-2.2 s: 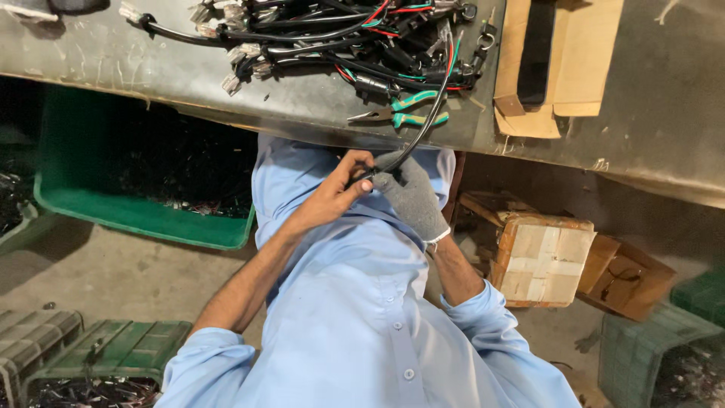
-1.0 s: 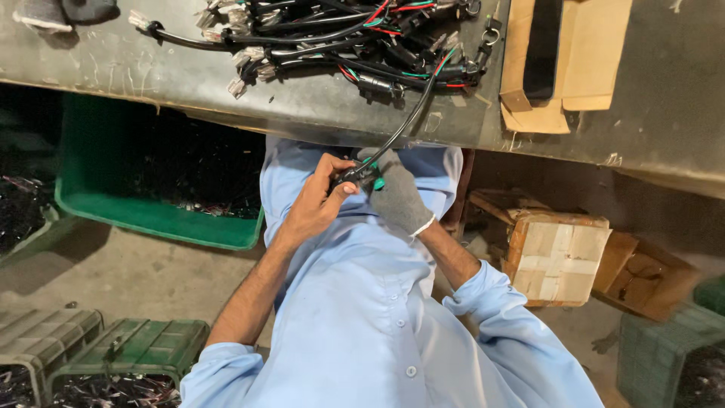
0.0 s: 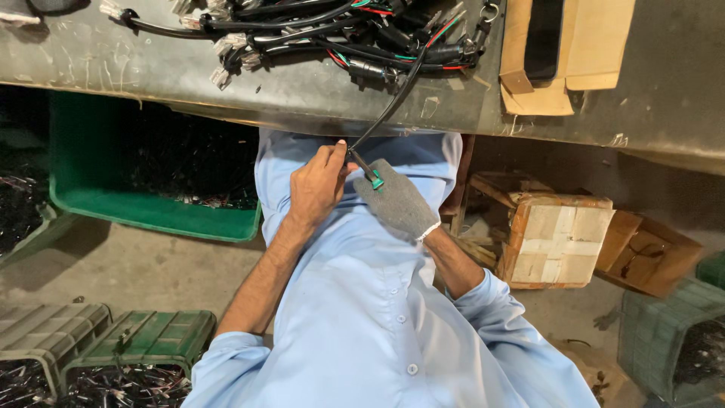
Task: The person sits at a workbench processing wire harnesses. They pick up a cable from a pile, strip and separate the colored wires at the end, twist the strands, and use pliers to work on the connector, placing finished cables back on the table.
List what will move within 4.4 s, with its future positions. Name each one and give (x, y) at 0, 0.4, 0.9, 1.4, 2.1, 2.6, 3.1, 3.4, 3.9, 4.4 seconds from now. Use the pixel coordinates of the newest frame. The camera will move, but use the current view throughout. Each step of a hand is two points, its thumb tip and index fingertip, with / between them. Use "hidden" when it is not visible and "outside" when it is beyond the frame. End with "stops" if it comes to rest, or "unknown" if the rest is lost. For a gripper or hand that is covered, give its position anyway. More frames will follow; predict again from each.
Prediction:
green-handled pliers: (374, 178) (370, 172) (365, 164) (379, 164) (393, 98) (411, 106) (397, 100) stops
black wire harness with switch: (399, 99) (401, 96) (400, 94) (357, 88) hidden hidden hidden hidden hidden hidden
black wire harness with switch: (294, 24) (294, 24) (294, 24) (294, 24) (314, 7) (288, 132) (467, 86) (461, 151) (379, 160) (373, 166)
left hand: (355, 166)/(343, 142) (348, 159)/(339, 136) (346, 158)/(335, 136) (324, 169)/(300, 142) (323, 32)/(310, 11) (385, 126)/(377, 60) (395, 169)/(389, 123) (366, 147)/(365, 138) (339, 154)/(328, 142) (320, 122)/(302, 119)
right hand: (358, 182)/(374, 181) (352, 179)/(363, 175) (350, 172)/(362, 164) (359, 173)/(370, 152) (377, 106)/(398, 82) (385, 121)/(424, 88) (432, 102)/(418, 95) (437, 147)/(419, 136) (390, 173)/(381, 156) (379, 172)/(378, 159)

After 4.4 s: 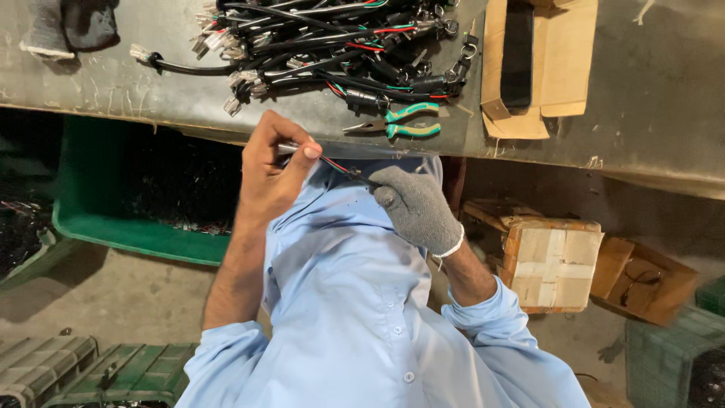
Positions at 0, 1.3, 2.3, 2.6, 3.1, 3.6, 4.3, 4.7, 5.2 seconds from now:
black wire harness with switch: (368, 182) (455, 134) (431, 209) (432, 227) (448, 214) (452, 209) (439, 190) (461, 166) (444, 170)
left hand: (320, 144)/(304, 142) (351, 188)/(352, 168) (364, 188)/(358, 161) (366, 199)/(360, 174) (368, 198)/(366, 180) (371, 201)/(374, 185) (363, 195)/(368, 172) (376, 203)/(369, 192) (359, 190)/(357, 194)
right hand: (373, 191)/(373, 179) (392, 165)/(388, 159) (388, 185)/(385, 175) (384, 194)/(382, 179) (374, 194)/(381, 180) (386, 191)/(388, 183) (433, 187)/(415, 184) (461, 181)/(417, 196) (470, 166)/(428, 187)

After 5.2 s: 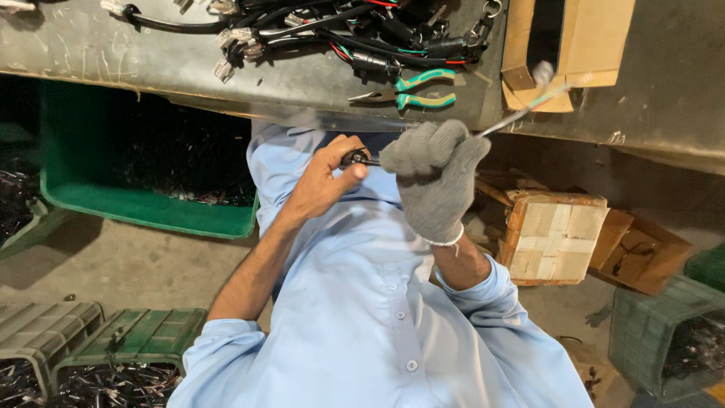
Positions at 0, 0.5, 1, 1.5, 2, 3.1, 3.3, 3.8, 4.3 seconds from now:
black wire harness with switch: (459, 146) (475, 133) (464, 155) (459, 163) (382, 159) (383, 155) (382, 153) (379, 140) (364, 115)
left hand: (364, 165)/(361, 169) (367, 170)/(358, 170) (337, 150)/(346, 158) (357, 155)/(353, 162) (341, 149)/(354, 115) (345, 115)/(337, 93) (343, 119)/(339, 101) (333, 99)/(331, 90) (317, 42)/(307, 38)
right hand: (490, 144)/(441, 165) (518, 124)/(469, 160) (570, 145)/(499, 168) (560, 137)/(496, 163) (381, 166)/(375, 158) (387, 158)/(380, 175) (384, 159)/(378, 175) (378, 146)/(369, 158) (380, 119)/(373, 147)

